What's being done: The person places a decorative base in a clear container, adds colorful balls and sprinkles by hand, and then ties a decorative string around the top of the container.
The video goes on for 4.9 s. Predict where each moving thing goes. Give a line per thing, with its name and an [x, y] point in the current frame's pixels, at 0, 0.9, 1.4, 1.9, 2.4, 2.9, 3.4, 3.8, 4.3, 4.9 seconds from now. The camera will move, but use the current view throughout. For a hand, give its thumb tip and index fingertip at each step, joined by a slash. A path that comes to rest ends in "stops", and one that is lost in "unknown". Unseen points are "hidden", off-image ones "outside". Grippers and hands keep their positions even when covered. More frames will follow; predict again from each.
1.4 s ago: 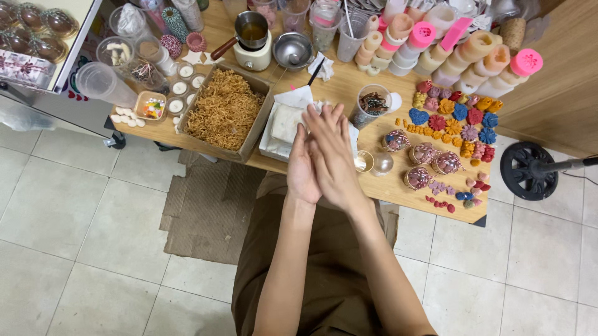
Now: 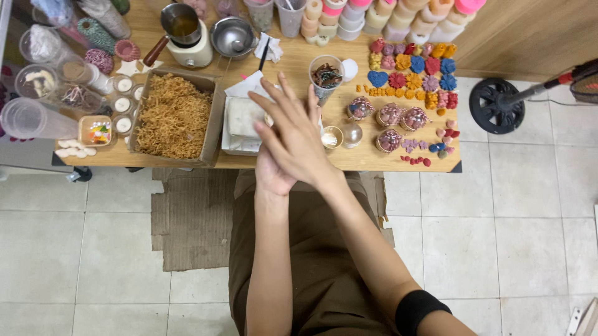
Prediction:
clump of tan shredded paper: hidden [298, 126] [292, 129] [294, 120] [283, 112] [284, 111] [283, 111] [285, 112] [282, 110] [288, 111]
left hand: [266, 122]/[291, 100] [289, 131]/[286, 119] [288, 129]/[289, 124] [283, 126]/[274, 113] [266, 136]/[258, 124] [287, 145]/[279, 122] [294, 148]/[283, 119] [294, 146]/[287, 123] [292, 148]/[286, 116] [291, 146]/[289, 120]
right hand: [259, 126]/[254, 96] [296, 132]/[299, 113] [301, 128]/[298, 121] [305, 122]/[304, 114] [291, 112]/[295, 104] [293, 115]/[299, 96] [294, 127]/[287, 112] [303, 114]/[296, 90] [294, 130]/[289, 110] [297, 125]/[294, 97]

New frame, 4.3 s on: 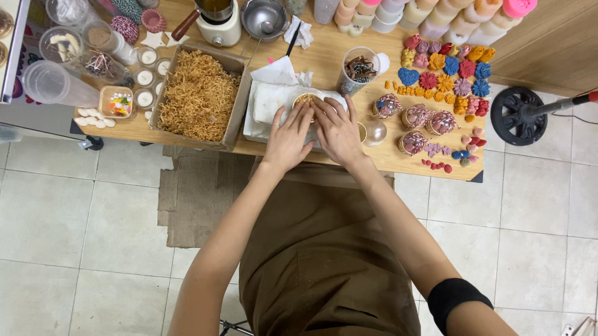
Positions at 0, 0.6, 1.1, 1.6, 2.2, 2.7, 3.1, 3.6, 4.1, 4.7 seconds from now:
left hand: [312, 143]/[309, 109] [311, 141]/[312, 114] [312, 141]/[310, 113] [307, 145]/[306, 117] [307, 139]/[302, 113] [303, 141]/[302, 115] [313, 130]/[307, 96] [314, 131]/[306, 108] [314, 135]/[309, 107] [313, 137]/[306, 104]
right hand: [317, 125]/[314, 103] [321, 119]/[321, 91] [329, 121]/[322, 94] [318, 130]/[311, 106] [321, 125]/[310, 98] [330, 130]/[317, 117] [327, 128]/[317, 106] [323, 131]/[317, 109] [321, 127]/[311, 98] [330, 125]/[317, 100]

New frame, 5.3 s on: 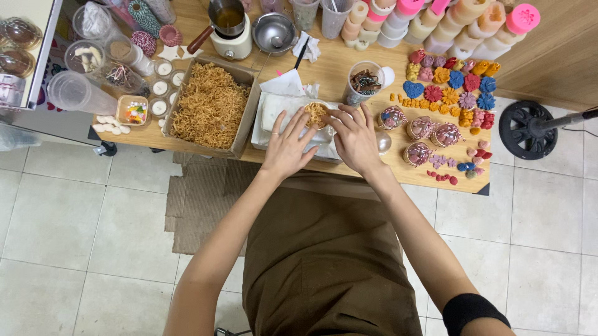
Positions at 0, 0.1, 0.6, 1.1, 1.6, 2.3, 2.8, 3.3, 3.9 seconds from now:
left hand: [317, 148]/[314, 125] [318, 151]/[317, 128] [321, 151]/[319, 127] [317, 151]/[316, 124] [317, 144]/[310, 115] [318, 141]/[309, 111] [322, 143]/[312, 108] [328, 140]/[317, 102] [332, 134]/[312, 99]
right hand: [339, 134]/[326, 117] [337, 138]/[323, 124] [334, 140]/[324, 123] [333, 137]/[319, 113] [342, 130]/[328, 108] [346, 132]/[334, 114] [343, 137]/[333, 113] [373, 162]/[372, 140] [445, 163]/[448, 159]

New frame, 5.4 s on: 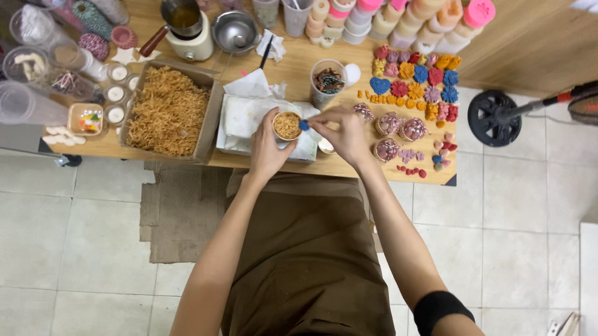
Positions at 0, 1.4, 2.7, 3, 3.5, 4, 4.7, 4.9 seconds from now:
small blue wax piece: [304, 124] [293, 114] [283, 110] [281, 111] [284, 112] [294, 111] [286, 113] [286, 114]
small red wax piece: [446, 145] [446, 145] [440, 140] [436, 140] [489, 146] [348, 143] [297, 116] [297, 116]
right hand: [313, 125]/[312, 118] [306, 115]/[307, 106] [428, 141]/[441, 139] [427, 141]/[439, 136] [485, 143]/[486, 147] [343, 150]/[348, 139] [298, 123]/[303, 108] [298, 122]/[301, 115]

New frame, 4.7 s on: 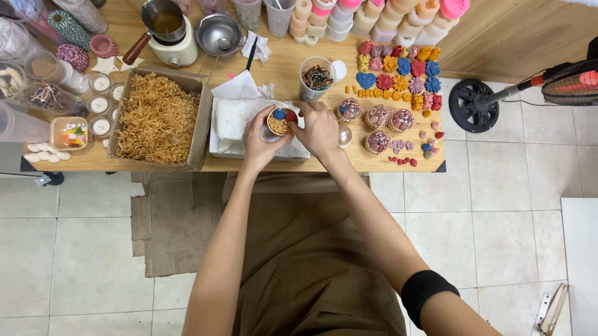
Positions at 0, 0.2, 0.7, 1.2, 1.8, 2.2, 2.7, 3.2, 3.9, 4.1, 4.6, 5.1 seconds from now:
small red wax piece: [290, 116] [290, 116] [302, 112] [310, 107] [319, 101] [317, 103] [298, 104] [277, 108] [281, 108] [290, 107] [297, 106] [299, 101]
small pink wax piece: [423, 134] [423, 134] [423, 134] hidden hidden hidden [331, 133] [290, 116] [292, 113] [297, 112] [300, 112] [285, 108]
right hand: [291, 122]/[295, 107] [292, 122]/[294, 114] [298, 114]/[302, 104] [419, 134]/[422, 132] [411, 133]/[415, 127] [430, 123]/[435, 121] [326, 140]/[332, 126] [289, 121]/[293, 110] [291, 113]/[297, 107] [294, 115]/[299, 107] [296, 113]/[301, 105] [405, 133]/[413, 123]

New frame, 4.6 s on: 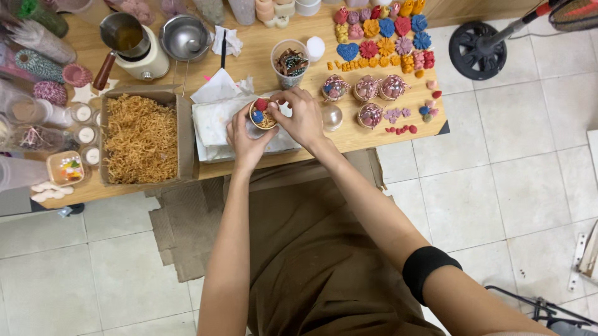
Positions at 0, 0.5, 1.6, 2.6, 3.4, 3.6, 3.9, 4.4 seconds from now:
small pink wax piece: [273, 106] [268, 101] [271, 99] [258, 103] [266, 103] [269, 100] [273, 95] [274, 99]
small gray-green wax piece: [427, 118] [427, 118] hidden [263, 115] [271, 112] stops
left hand: [278, 131]/[253, 104] [269, 127]/[240, 106] [273, 127]/[244, 100] [275, 127]/[249, 103] [276, 130]/[250, 106] stops
right hand: [270, 108]/[273, 99] [392, 105]/[399, 93] [402, 131]/[405, 134] [269, 118]/[270, 108] [360, 80]/[364, 70] [425, 67]/[431, 61] [415, 89]/[426, 79] [412, 85]/[419, 83]

